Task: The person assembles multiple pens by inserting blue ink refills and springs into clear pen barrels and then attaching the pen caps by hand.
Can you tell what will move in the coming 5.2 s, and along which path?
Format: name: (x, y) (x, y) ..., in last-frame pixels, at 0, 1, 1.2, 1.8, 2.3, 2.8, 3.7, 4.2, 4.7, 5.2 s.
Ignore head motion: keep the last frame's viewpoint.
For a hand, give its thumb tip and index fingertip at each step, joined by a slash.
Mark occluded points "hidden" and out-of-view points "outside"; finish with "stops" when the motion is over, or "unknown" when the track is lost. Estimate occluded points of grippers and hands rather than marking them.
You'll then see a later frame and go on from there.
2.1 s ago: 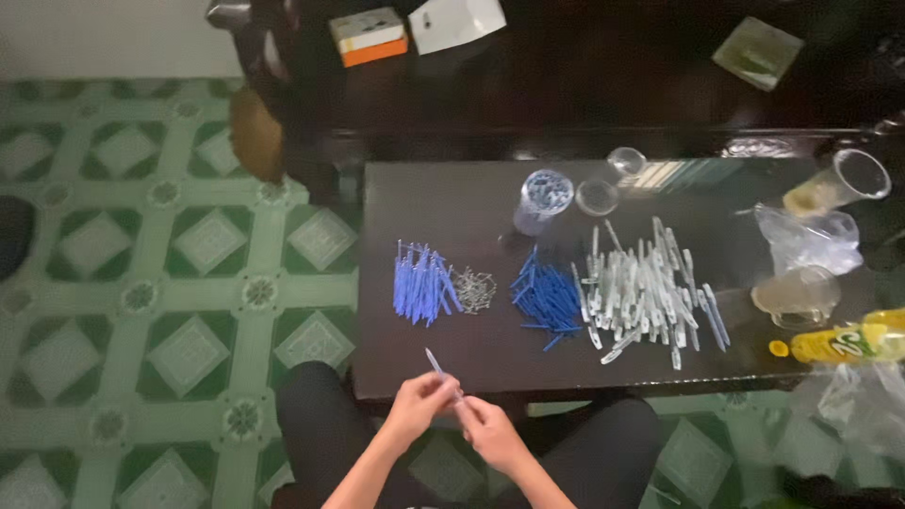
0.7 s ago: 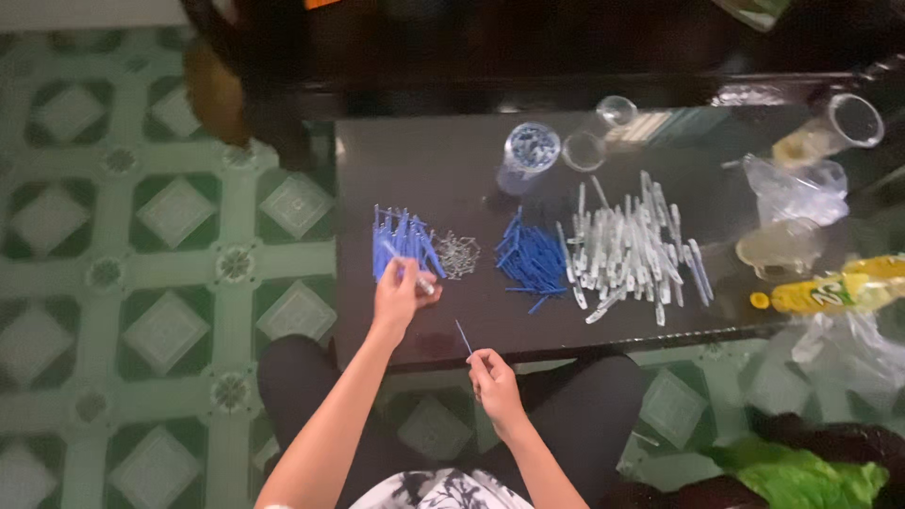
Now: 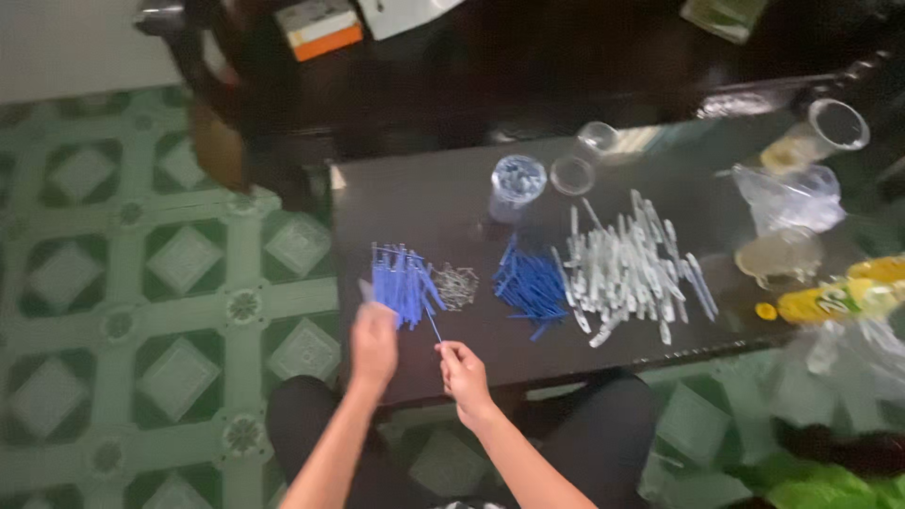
clear pen barrel: (373, 305) (467, 329) (526, 300) (660, 302) hidden hidden hidden hidden hidden hidden
clear pen barrel: hidden hidden hidden hidden (507, 208) (433, 394) (414, 385) (414, 359) (442, 269) (371, 317)
blue ink refill: hidden hidden hidden hidden hidden hidden hidden (449, 391) (490, 385) (438, 344)
left hand: (385, 310)/(394, 317) (469, 329)/(478, 320) (538, 306)/(539, 300) (523, 191)/(524, 180) (484, 211)/(481, 214) (452, 418)/(454, 411) (408, 367)/(411, 374) (411, 348)/(412, 354) (445, 260)/(445, 265) (376, 315)/(384, 323)
right hand: (445, 344)/(433, 349) (535, 288)/(541, 275) (532, 314)/(528, 308) (650, 303)/(665, 298) (532, 347)/(524, 341) (445, 414)/(439, 397) (457, 426)/(458, 437) (457, 398)/(462, 414) (495, 395)/(489, 408) (447, 354)/(438, 361)

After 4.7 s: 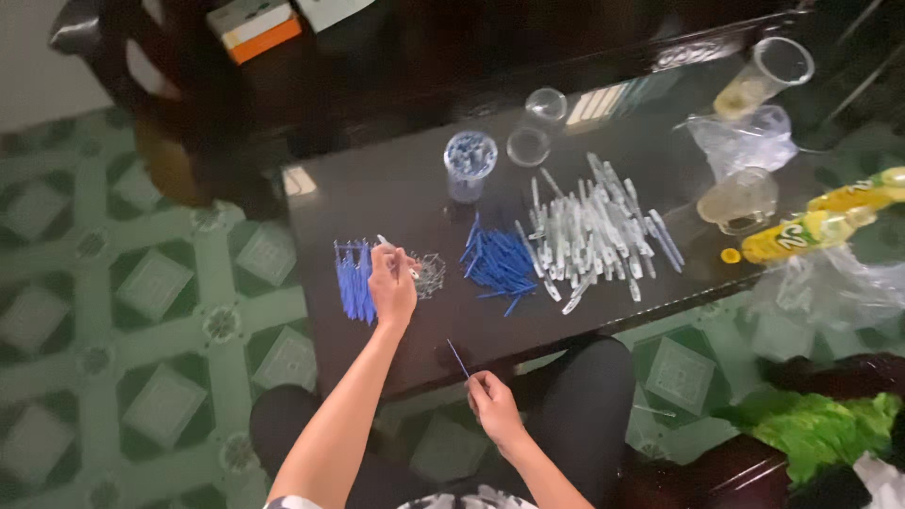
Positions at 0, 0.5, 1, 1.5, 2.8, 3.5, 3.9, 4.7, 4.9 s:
clear pen barrel: (397, 259) (333, 317) (362, 282) (439, 305) hidden hidden hidden hidden hidden
blue ink refill: (464, 368) (406, 335) hidden hidden hidden hidden hidden hidden hidden
clear pen barrel: hidden hidden hidden hidden (474, 244) (401, 383) (394, 381) (381, 345) (364, 332)
dark blue pen plunger: hidden hidden hidden hidden hidden hidden hidden (421, 369) (402, 397)
left hand: (399, 250)/(400, 255) (338, 315)/(348, 322) (381, 284)/(376, 295) (438, 296)/(446, 298) (447, 251)/(448, 268) (405, 382)/(412, 386) (396, 376)/(402, 383) (383, 342)/(389, 344) (362, 325)/(370, 326)
right hand: (470, 376)/(465, 391) (417, 344)/(408, 351) (479, 358)/(467, 362) (487, 274)/(487, 269) (472, 317)/(463, 307) (432, 411)/(431, 430) (425, 401)/(424, 423) (421, 374)/(414, 374) (435, 355)/(429, 350)

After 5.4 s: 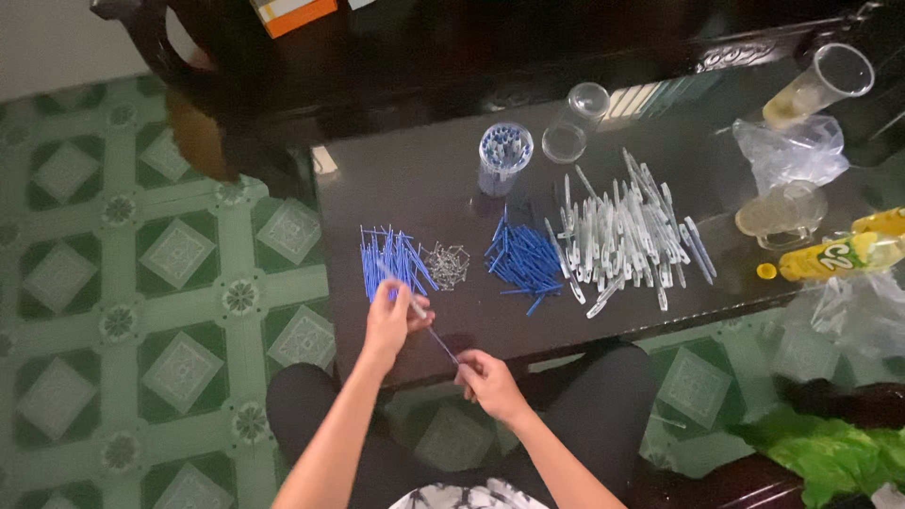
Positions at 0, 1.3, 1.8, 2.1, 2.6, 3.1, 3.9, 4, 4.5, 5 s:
clear pen barrel: (403, 290) (467, 318) (601, 294) (615, 308) hidden hidden hidden hidden hidden hidden
clear pen barrel: hidden hidden hidden hidden hidden hidden hidden (527, 139) (467, 347) (443, 344)
left hand: (403, 288)/(406, 288) (476, 323)/(474, 328) (528, 243)/(530, 245) (546, 239)/(554, 247) (546, 241)/(542, 247) (378, 301)/(375, 302) (359, 307)/(350, 302) (359, 312)/(356, 311) (462, 336)/(472, 340) (448, 337)/(456, 346)
right hand: (460, 365)/(456, 359) (481, 341)/(471, 329) (607, 278)/(603, 279) (616, 310)/(609, 303) (630, 276)/(633, 274) (540, 190)/(539, 187) (523, 144)/(532, 149) (534, 125)/(546, 149) (506, 362)/(496, 382) (475, 368)/(472, 380)

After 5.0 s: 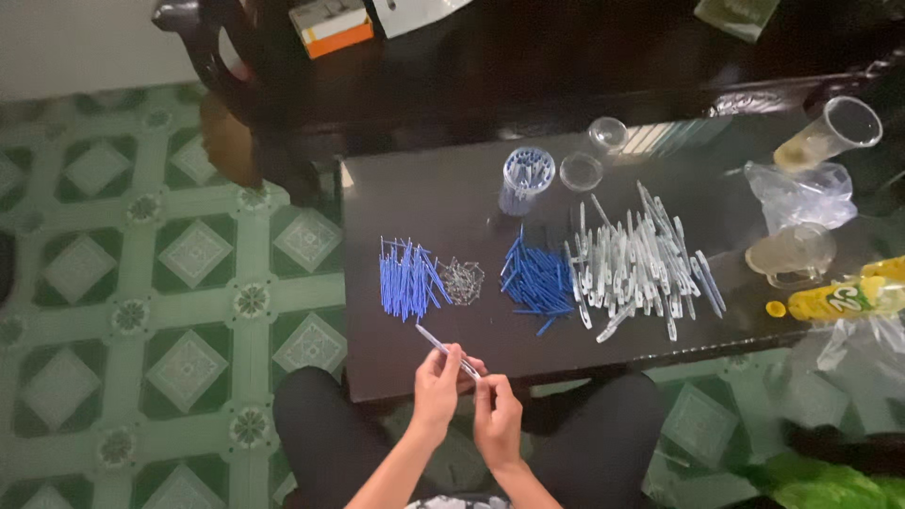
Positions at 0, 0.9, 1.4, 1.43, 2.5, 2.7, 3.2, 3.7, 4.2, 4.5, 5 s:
clear pen barrel: (451, 355) (426, 291) (430, 260) (422, 252) (558, 297) (645, 259) hidden hidden hidden hidden hidden
blue ink refill: hidden (470, 351) (495, 344) (491, 342) hidden hidden hidden hidden hidden hidden hidden
clear pen barrel: hidden hidden hidden hidden hidden hidden hidden (525, 175) (437, 366) (432, 371) (424, 358)
left hand: (457, 348)/(465, 358) (437, 287)/(444, 298) (452, 262)/(455, 257) (437, 261)/(444, 258) (534, 328)/(537, 294) (533, 238)/(534, 227) (515, 176)/(515, 186) (503, 170)/(489, 186) (443, 374)/(451, 367) (436, 368)/(438, 379) (424, 350)/(430, 362)
right hand: (482, 382)/(478, 394) (479, 366)/(476, 381) (503, 360)/(493, 369) (497, 358)/(487, 366) (555, 285)/(551, 293) (632, 265)/(635, 272) (548, 279)/(547, 267) (526, 314)/(516, 312) (445, 380)/(455, 401) (455, 397)/(452, 418) (460, 396)/(462, 412)

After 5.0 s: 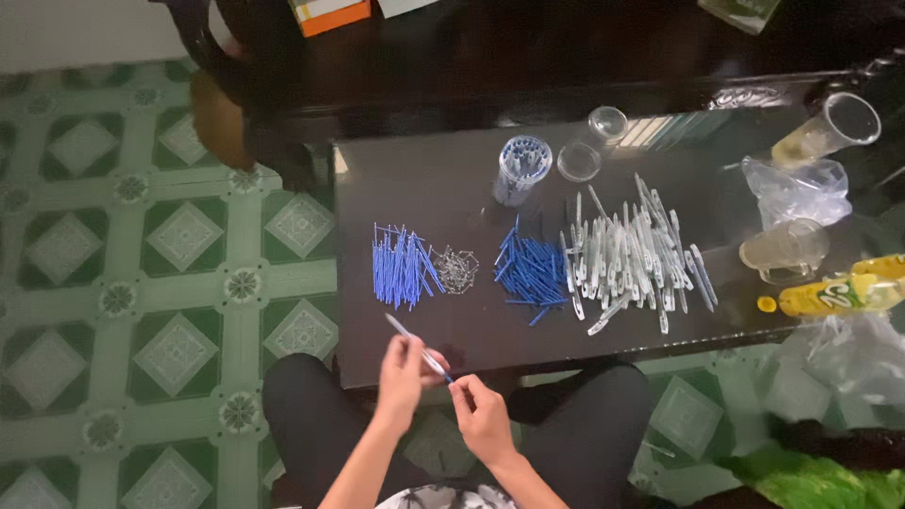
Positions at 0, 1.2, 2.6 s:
clear pen barrel: (417, 346) (455, 244) (501, 308)
left hand: (417, 338)/(423, 351) (461, 246)/(460, 247) (499, 316)/(493, 292)
right hand: (452, 385)/(454, 400) (498, 355)/(486, 363) (499, 307)/(490, 305)

